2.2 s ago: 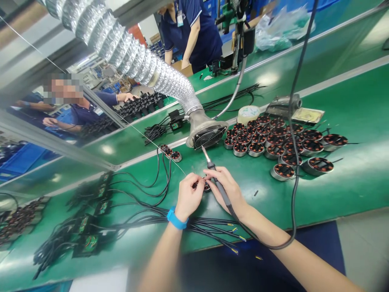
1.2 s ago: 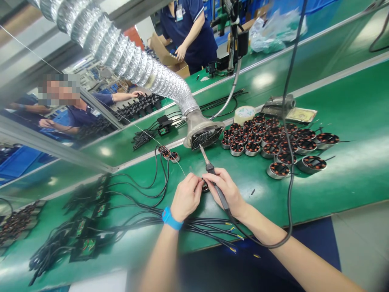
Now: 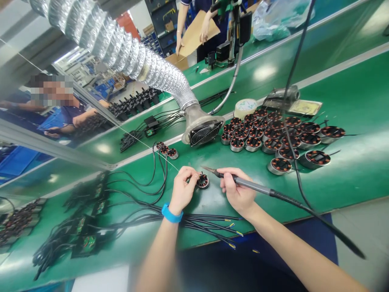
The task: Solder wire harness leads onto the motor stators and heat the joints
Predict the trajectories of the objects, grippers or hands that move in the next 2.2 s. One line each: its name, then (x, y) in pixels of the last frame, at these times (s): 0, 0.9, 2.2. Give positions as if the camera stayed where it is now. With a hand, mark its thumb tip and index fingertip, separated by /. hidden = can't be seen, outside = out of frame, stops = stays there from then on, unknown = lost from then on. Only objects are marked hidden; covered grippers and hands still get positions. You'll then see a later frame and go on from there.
soldering iron: (240, 181) (239, 184) (220, 178)
right hand: (223, 173)/(216, 171) (222, 176)/(216, 177) (212, 177)/(208, 168)

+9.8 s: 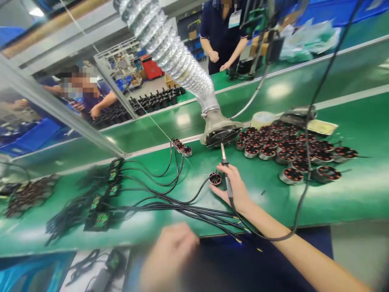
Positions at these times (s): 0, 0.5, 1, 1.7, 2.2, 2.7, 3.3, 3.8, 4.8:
soldering iron: (227, 178) (237, 180) (242, 182) (240, 182) (240, 182) (239, 181) (241, 181) (242, 179) (257, 173)
round copper-wound motor stator: (215, 178) (222, 181) (222, 183) (221, 183) (222, 182) (220, 182) (224, 181) (214, 175) (195, 156)
black harness cable with circuit board: (173, 203) (170, 196) (177, 192) (177, 193) (178, 192) (173, 191) (173, 191) (166, 188) (163, 183)
left hand: (193, 229)/(198, 235) (220, 183)/(219, 188) (236, 182)/(224, 183) (235, 185)/(224, 184) (238, 186)/(221, 184) (232, 187)/(224, 185) (230, 183)/(224, 191) (218, 169)/(213, 174) (194, 179)/(192, 180)
right hand: (214, 182)/(216, 167) (234, 186)/(226, 176) (234, 186)/(232, 175) (234, 186)/(230, 176) (235, 187)/(231, 176) (234, 186)/(231, 175) (235, 186)/(232, 175) (230, 187)/(233, 173) (250, 174)/(246, 167)

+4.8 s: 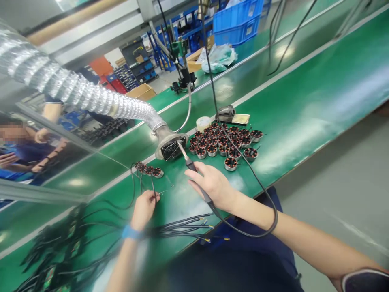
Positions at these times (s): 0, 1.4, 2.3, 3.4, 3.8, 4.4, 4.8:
soldering iron: (196, 175) (200, 183) (217, 164) (212, 174) (212, 173) (202, 179) (195, 182)
round copper-wound motor stator: (231, 164) (231, 164) (231, 164) (231, 164) (231, 164) (231, 164) (185, 189)
black harness cable with circuit board: (129, 215) (134, 224) stops
left hand: (159, 197)/(159, 198) (175, 194)/(179, 197) (210, 199)/(211, 205) (192, 180)/(196, 181) (192, 182)/(197, 182) (186, 176)/(183, 181) (185, 182)/(182, 188)
right hand: (191, 178)/(187, 173) (192, 196)/(189, 183) (206, 171)/(204, 160) (206, 174)/(203, 168) (206, 174)/(203, 168) (196, 189)/(191, 175) (186, 194)/(183, 178)

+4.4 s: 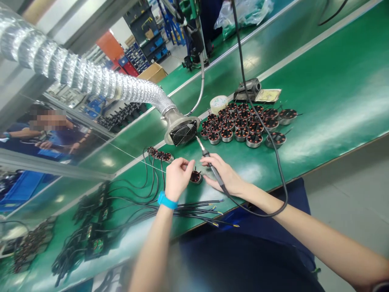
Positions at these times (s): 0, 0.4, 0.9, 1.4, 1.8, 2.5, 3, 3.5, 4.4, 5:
soldering iron: (212, 166) (204, 169) (207, 168) (205, 168) (207, 164) (200, 167) (201, 175) (190, 184) (201, 176) (220, 181)
black harness cable with circuit board: hidden hidden hidden (157, 211) (159, 211) (146, 211) (145, 211) (145, 213) (149, 210) (150, 207)
left hand: (195, 162)/(192, 168) (194, 168)/(191, 174) (202, 167)/(192, 176) (192, 170)/(194, 173) (219, 204)/(218, 203) (185, 176)/(188, 174) (185, 178)/(185, 179) (191, 185)/(192, 187) (183, 180)/(184, 184) (184, 179)/(185, 182)
right hand: (206, 176)/(201, 162) (195, 180)/(192, 165) (196, 181)/(195, 163) (195, 181)/(194, 164) (195, 176)/(196, 159) (189, 175)/(188, 163) (188, 178)/(191, 170) (180, 192)/(176, 185) (195, 177)/(190, 169) (206, 176)/(201, 176)

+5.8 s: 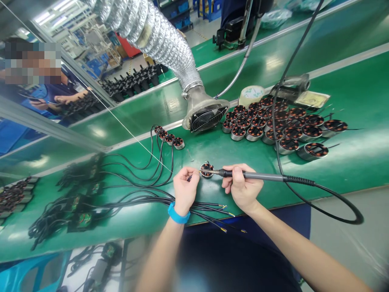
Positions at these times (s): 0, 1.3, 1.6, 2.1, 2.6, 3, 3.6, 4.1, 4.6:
soldering iron: (248, 175) (220, 170) (220, 169) (220, 170) (220, 170) (222, 171) (262, 179) (260, 176) (264, 175)
right hand: (235, 166)/(225, 169) (206, 175)/(208, 158) (206, 172)/(208, 157) (211, 169)/(208, 160) (210, 170)/(207, 159) (213, 170)/(209, 161) (245, 170)/(235, 171) (244, 167)/(233, 169) (249, 165)/(237, 167)

